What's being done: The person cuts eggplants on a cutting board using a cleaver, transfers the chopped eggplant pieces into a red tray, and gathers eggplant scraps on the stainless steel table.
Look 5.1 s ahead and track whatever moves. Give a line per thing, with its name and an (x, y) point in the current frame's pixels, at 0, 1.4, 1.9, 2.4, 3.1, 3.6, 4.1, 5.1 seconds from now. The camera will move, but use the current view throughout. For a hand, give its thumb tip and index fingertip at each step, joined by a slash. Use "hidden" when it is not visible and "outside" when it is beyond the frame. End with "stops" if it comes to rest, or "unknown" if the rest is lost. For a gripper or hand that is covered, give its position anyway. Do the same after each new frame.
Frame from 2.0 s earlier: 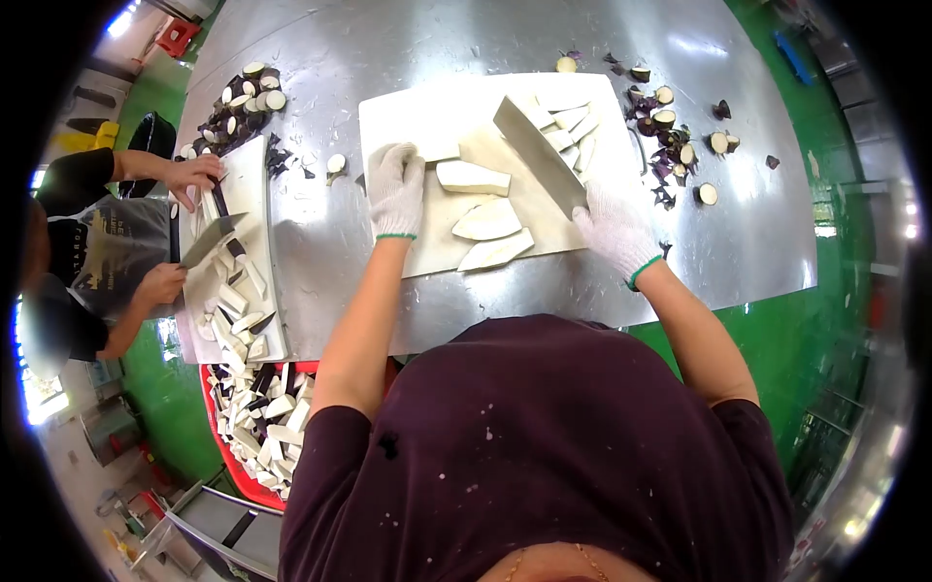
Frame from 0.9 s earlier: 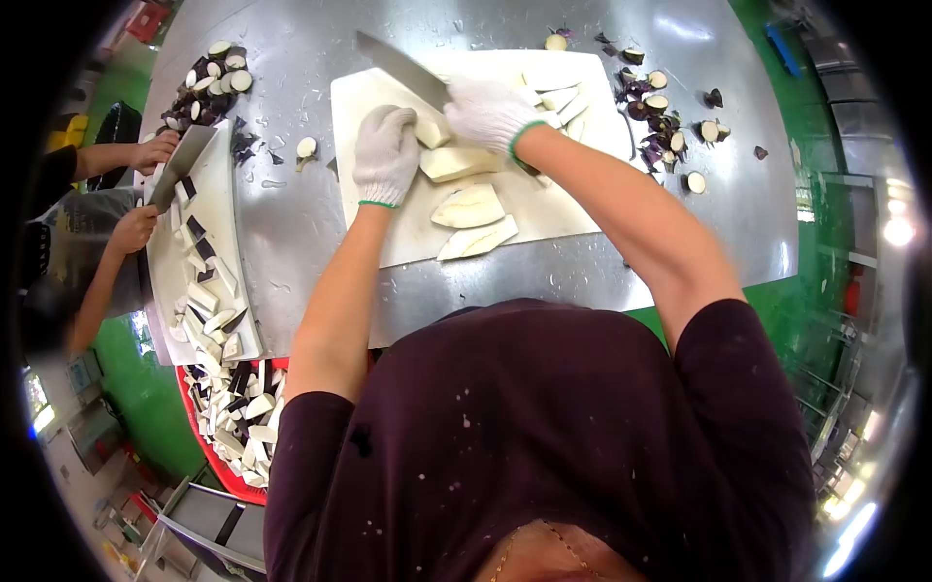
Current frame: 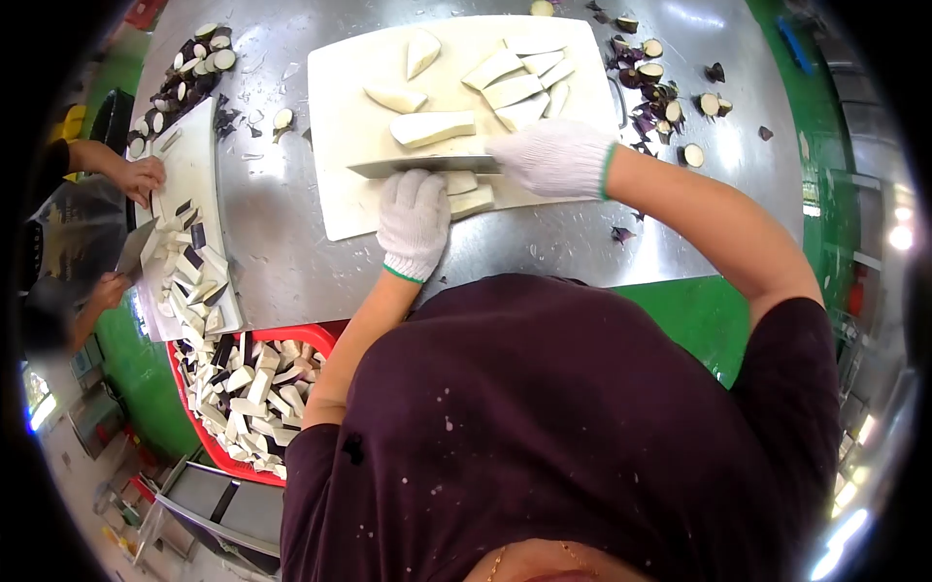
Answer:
steel cleaver with dark handle: (434, 166) (432, 109) (372, 116) (629, 94) (538, 169) (520, 174) (524, 176) (542, 173)
left hand: (438, 192)/(441, 179) (439, 149)/(441, 140) (416, 149)/(421, 138) (439, 222)/(439, 191) (443, 194)/(460, 179) (448, 201)/(466, 186) (475, 205)/(483, 195) (475, 194)/(472, 182)
right hand: (506, 164)/(509, 157) (508, 112)/(517, 99) (451, 123)/(458, 115) (643, 159)/(641, 158) (603, 218)/(608, 210) (598, 194)/(596, 181) (596, 218)/(601, 207) (607, 212)/(613, 209)

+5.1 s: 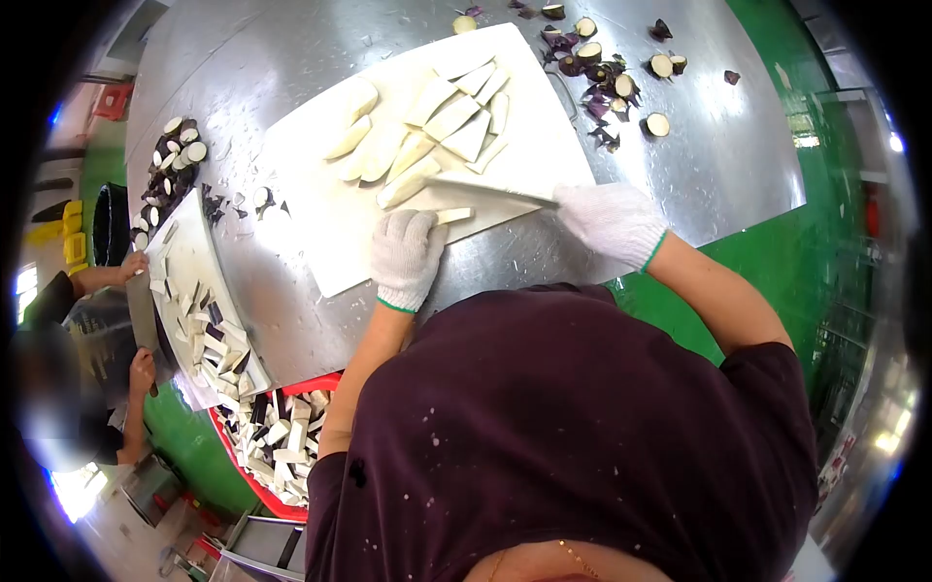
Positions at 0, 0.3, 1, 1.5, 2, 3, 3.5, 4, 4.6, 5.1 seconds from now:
steel cleaver with dark handle: (495, 192) (567, 116) (536, 149) (472, 175) (307, 403) (298, 423) (472, 171) (533, 131) (513, 126) (473, 144)
large bunch of eggplant strips: (463, 111) (463, 111) (497, 110) (429, 91) (217, 402) (308, 497) (296, 482) hidden hidden hidden
small bunch of eggplant wedges: (376, 145) (376, 145) (376, 145) (376, 145) (376, 145) (376, 145) (376, 145) (376, 145) (391, 159) (414, 168)
left hand: (441, 228)/(434, 218) (439, 170)/(423, 143) (533, 140)/(498, 90) (483, 109)/(450, 65) (234, 414)/(200, 427) (306, 466)/(286, 487) (298, 436)/(264, 453) (402, 244)/(353, 205) (389, 102)/(380, 78) (430, 187)/(365, 133)
right hand: (568, 213)/(575, 208) (599, 180)/(600, 173) (536, 189)/(533, 192) (459, 179)/(461, 184) (316, 420)/(314, 394) (345, 419)/(335, 395) (499, 225)/(506, 219) (543, 180)/(548, 174) (536, 172)/(531, 170) (508, 180)/(516, 195)

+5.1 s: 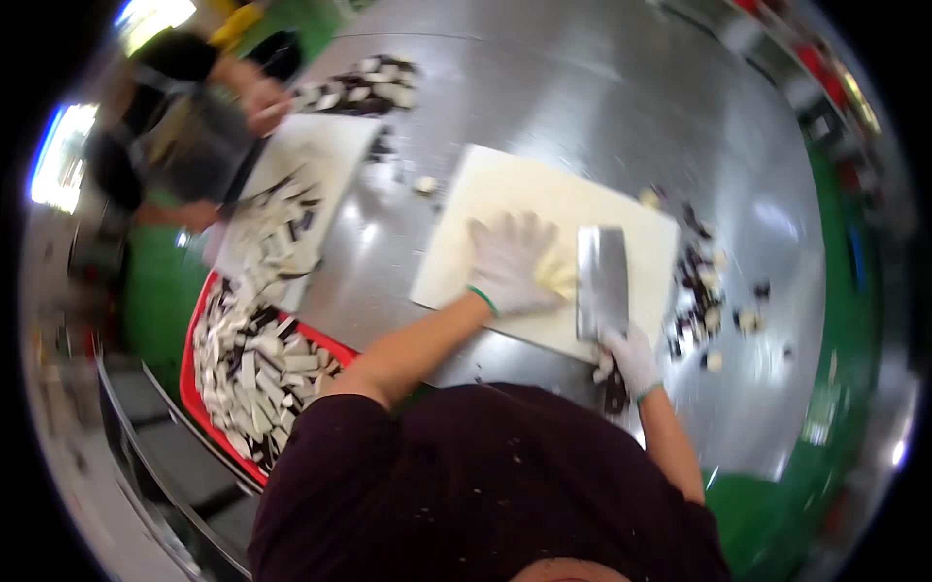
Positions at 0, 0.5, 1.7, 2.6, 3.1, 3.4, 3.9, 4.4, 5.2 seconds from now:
steel cleaver with dark handle: (603, 291) (515, 259) (244, 405) (449, 251) (601, 248) (595, 254) (623, 262) (560, 291) (553, 292)
small bunch of eggplant wedges: (550, 272) (541, 277) (214, 414) (206, 383) (201, 380) (201, 380) hidden hidden hidden
single pale eggplant slice: hidden hidden hidden hidden hidden (564, 274) (564, 274) (530, 270) (226, 371)
left hand: (555, 295)/(545, 222) (547, 305)/(514, 244) (216, 408)/(198, 421) (216, 373)/(205, 374) (222, 371)/(210, 370) (211, 372)/(196, 378) (268, 328)/(235, 309) (511, 295)/(503, 257) (232, 379)/(219, 356)
right hand: (605, 332)/(601, 345) (525, 335)/(528, 331) (262, 424)/(261, 403) (456, 302)/(466, 288) (594, 278)/(594, 289) (584, 278)/(587, 290) (609, 277)/(606, 285) (567, 338)/(567, 340) (567, 337)/(565, 334)

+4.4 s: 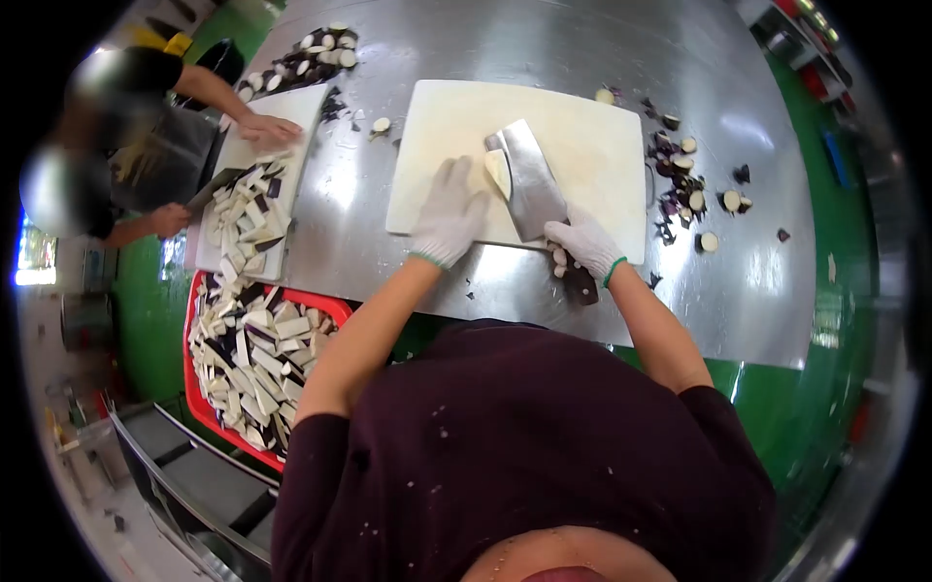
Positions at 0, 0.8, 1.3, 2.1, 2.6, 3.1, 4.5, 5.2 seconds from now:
steel cleaver with dark handle: (532, 186) (525, 187) (525, 188) (535, 222) (544, 238) (692, 317) (763, 174) (584, 80)
white cutting board with metal handle: (524, 166) (524, 166) (524, 166) (524, 166) (524, 166) (548, 211) (503, 228) (503, 228)
single pale eggplant slice: (498, 173) (221, 354) hidden hidden hidden hidden hidden hidden
pile of purple eggplant ends and scraps: (676, 182) (676, 182) (676, 182) (676, 182) (676, 182) (676, 182) (676, 182) (566, 66)
left hand: (483, 197)/(468, 164) (226, 358)/(210, 338) (391, 191)/(382, 178) (404, 145)/(397, 124) (369, 141)/(359, 124) (521, 229)/(526, 189) (473, 244)/(476, 208) (473, 245)/(475, 208)
right hand: (550, 230)/(552, 235) (549, 226)/(547, 228) (548, 231)/(546, 228) (555, 271)/(559, 281) (564, 289)/(567, 300) (703, 370)/(702, 368) (755, 212)/(757, 213) (555, 121)/(576, 104)

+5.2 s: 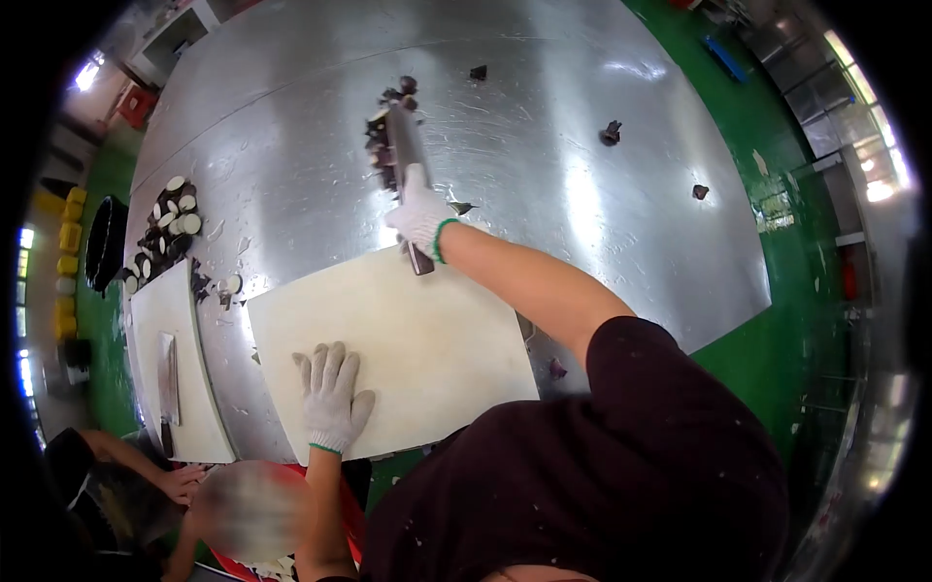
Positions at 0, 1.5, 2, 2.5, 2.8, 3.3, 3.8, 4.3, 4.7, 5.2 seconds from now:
steel cleaver with dark handle: (406, 153) (325, 120) (444, 117) (605, 155) (605, 158) (590, 217) (603, 161) (578, 178) (483, 181) (484, 173)
white cutting board with metal handle: (396, 349) (396, 349) (396, 349) (396, 349) (396, 349) (396, 349) (396, 349) (396, 337) (423, 316) (423, 316)
pile of purple eggplant ends and scraps: (387, 138) (284, 200) (264, 224) (264, 224) (252, 215) (231, 233) (231, 233) (231, 233) (231, 233) (228, 240)
small purple eggplant scrap: (556, 368) (556, 368) (556, 368) (556, 368) (556, 368) (433, 259) (315, 157) (253, 137) stops
left hand: (366, 394)/(351, 359) (366, 392)/(351, 359) (362, 391)/(351, 359) (463, 215)/(460, 213) (284, 232)/(281, 237) (556, 379)/(567, 374) (307, 277)/(263, 241) (306, 403)/(297, 420) (287, 377)/(268, 372) (253, 281)/(201, 293)
right hand: (392, 220)/(410, 183) (317, 167)/(336, 132) (457, 171)/(450, 151) (585, 194)/(591, 190) (586, 194)/(589, 192) (587, 196)/(598, 189) (579, 194)/(588, 184) (548, 219)/(548, 208) (483, 239)/(487, 208) (484, 239)/(489, 218)

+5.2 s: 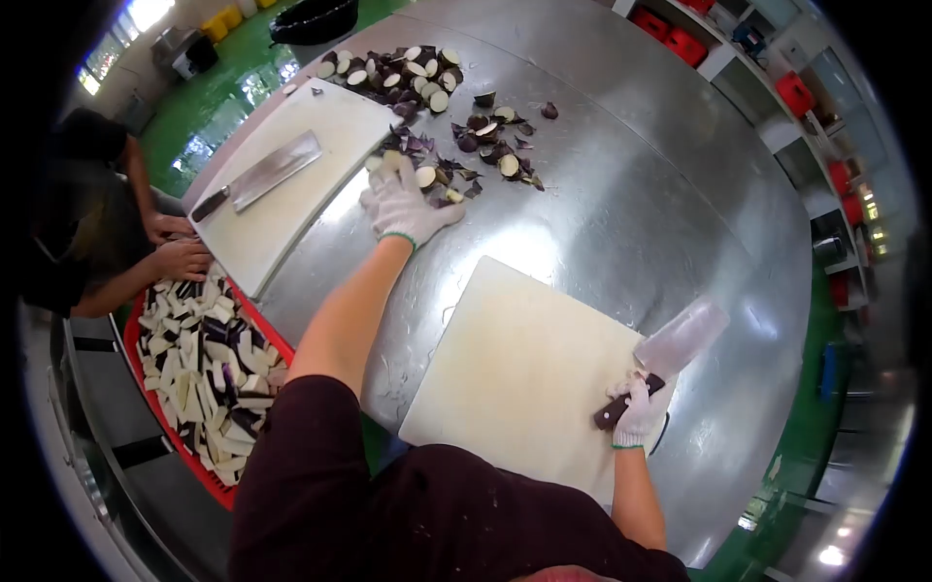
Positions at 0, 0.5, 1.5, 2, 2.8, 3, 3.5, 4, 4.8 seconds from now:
pile of purple eggplant ends and scraps: (459, 153) (487, 129) (474, 111) stops
left hand: (457, 212)/(399, 161) (478, 119)/(465, 89) (559, 213)/(569, 188) (495, 307)/(514, 279) (420, 368)/(416, 338) (406, 375)/(400, 348) (399, 378)/(395, 348) (398, 380)/(395, 352) (400, 379)/(403, 353)

